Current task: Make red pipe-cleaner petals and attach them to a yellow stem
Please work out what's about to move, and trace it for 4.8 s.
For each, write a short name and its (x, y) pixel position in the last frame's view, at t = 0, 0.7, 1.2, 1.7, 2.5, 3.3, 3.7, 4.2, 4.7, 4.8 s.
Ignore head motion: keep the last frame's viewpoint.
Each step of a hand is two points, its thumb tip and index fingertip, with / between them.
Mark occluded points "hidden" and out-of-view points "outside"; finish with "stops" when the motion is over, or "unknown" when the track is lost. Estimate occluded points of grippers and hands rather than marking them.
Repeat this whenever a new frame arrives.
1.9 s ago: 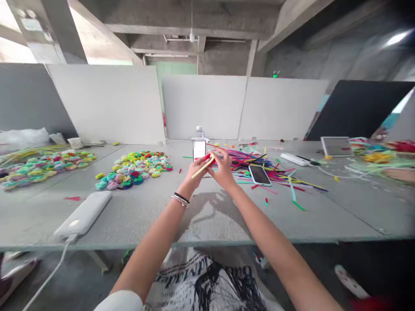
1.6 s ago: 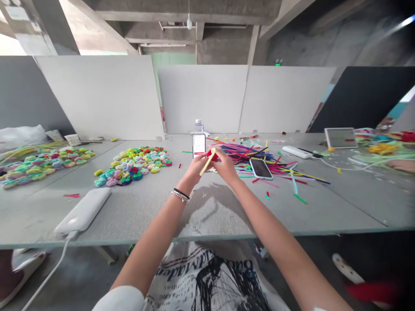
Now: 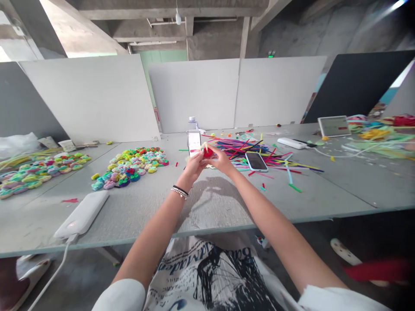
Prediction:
right hand: (204, 160)/(204, 145) (205, 160)/(204, 145) (206, 159)/(204, 147) (206, 159)/(204, 148) (208, 158)/(202, 150) (205, 156)/(202, 152) (205, 155)/(204, 153) (207, 154)/(208, 155) (206, 156)/(206, 154) (206, 157)/(204, 156)

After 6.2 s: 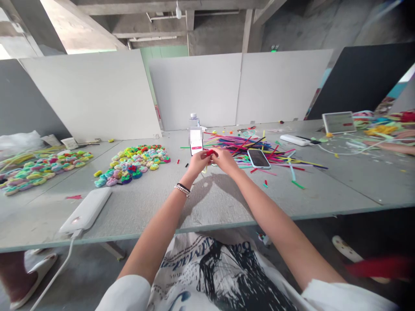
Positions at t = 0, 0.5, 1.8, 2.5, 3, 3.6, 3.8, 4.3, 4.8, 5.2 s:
left hand: (212, 158)/(214, 153) (210, 157)/(213, 152) (210, 151)/(211, 153) stops
right hand: (213, 155)/(208, 153) (213, 155)/(209, 153) (211, 153)/(206, 149) (209, 154)/(205, 148) (206, 159)/(203, 143) stops

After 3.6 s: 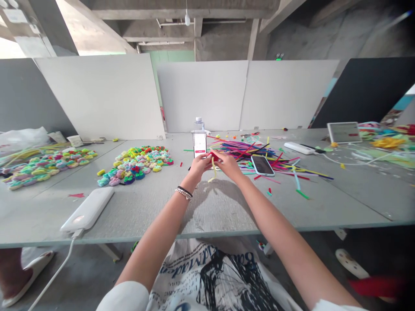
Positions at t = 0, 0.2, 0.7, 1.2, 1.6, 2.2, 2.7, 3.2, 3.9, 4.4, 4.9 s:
left hand: (214, 154)/(212, 157) (214, 155)/(212, 157) (215, 153)/(213, 160) (215, 154)/(214, 157) (213, 154)/(212, 154) (210, 152)/(203, 148) (211, 152)/(213, 157) (214, 152)/(215, 157) (212, 154)/(213, 158) (213, 155)/(209, 157) (212, 151)/(212, 156)
right hand: (213, 161)/(209, 149) (214, 161)/(209, 150) (211, 161)/(209, 149) (211, 160)/(211, 149) (210, 163)/(210, 148) (210, 162)/(209, 147) (212, 158)/(213, 150) (212, 157)/(217, 151) (211, 160)/(214, 154) (210, 158)/(206, 158) (218, 147)/(211, 156)

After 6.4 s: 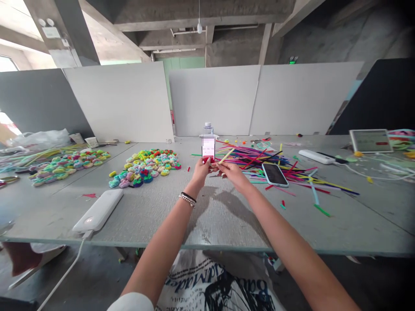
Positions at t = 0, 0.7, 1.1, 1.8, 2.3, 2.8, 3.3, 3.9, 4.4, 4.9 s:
red pipe-cleaner flower with yellow stem: (211, 161) (214, 159) (219, 158) (216, 159) (216, 160) (221, 163) (220, 160) (219, 163) (219, 162) (218, 166)
left hand: (214, 157)/(213, 160) (220, 162)/(219, 161) (220, 156)/(219, 155) (221, 156)/(220, 165) (216, 155)/(220, 157) (228, 166)/(230, 158) (225, 159)/(231, 157) (224, 160)/(225, 162) (222, 160)/(222, 164) (221, 160)/(221, 165)
right hand: (215, 163)/(212, 166) (218, 165)/(217, 168) (223, 156)/(221, 165) (215, 166)/(222, 165) (218, 164)/(221, 168) (224, 161)/(226, 165) (221, 162)/(224, 168) (221, 164)/(224, 169) (221, 164)/(222, 170) (224, 165)/(221, 167)

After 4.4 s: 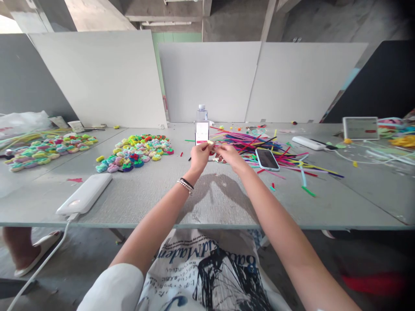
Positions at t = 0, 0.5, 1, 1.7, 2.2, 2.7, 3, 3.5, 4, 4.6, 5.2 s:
left hand: (214, 143)/(214, 148) (213, 143)/(213, 149) (213, 139)/(215, 138) (214, 142)/(217, 140) (212, 150)/(211, 157) (211, 139)/(214, 138) (213, 140)/(217, 137) (212, 143)/(216, 145) (213, 145)/(215, 150) (217, 150)/(214, 142) (211, 138)/(213, 137)
right hand: (213, 148)/(214, 154) (216, 149)/(213, 151) (212, 142)/(211, 150) (212, 144)/(214, 150) (215, 153)/(213, 154) (215, 139)/(214, 151) (214, 144)/(215, 149) (213, 149)/(215, 154) (218, 150)/(217, 150) (226, 143)/(214, 134) (215, 143)/(217, 148)

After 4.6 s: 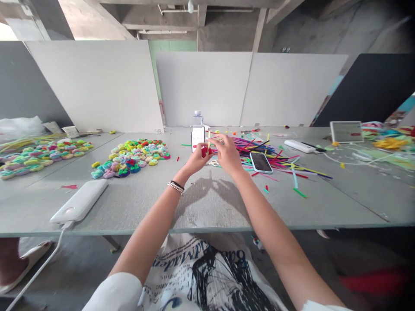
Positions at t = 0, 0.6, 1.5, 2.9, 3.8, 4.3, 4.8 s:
left hand: (212, 154)/(209, 147) (207, 143)/(209, 142) (213, 149)/(216, 139) (200, 144)/(205, 149) (207, 150)/(204, 160) (208, 146)/(212, 149) (206, 149)/(211, 150)
right hand: (221, 148)/(209, 140) (210, 148)/(212, 153) (215, 145)/(214, 145) (204, 155)/(207, 160) (208, 157)/(208, 161) (208, 147)/(209, 156) (207, 150)/(210, 156)

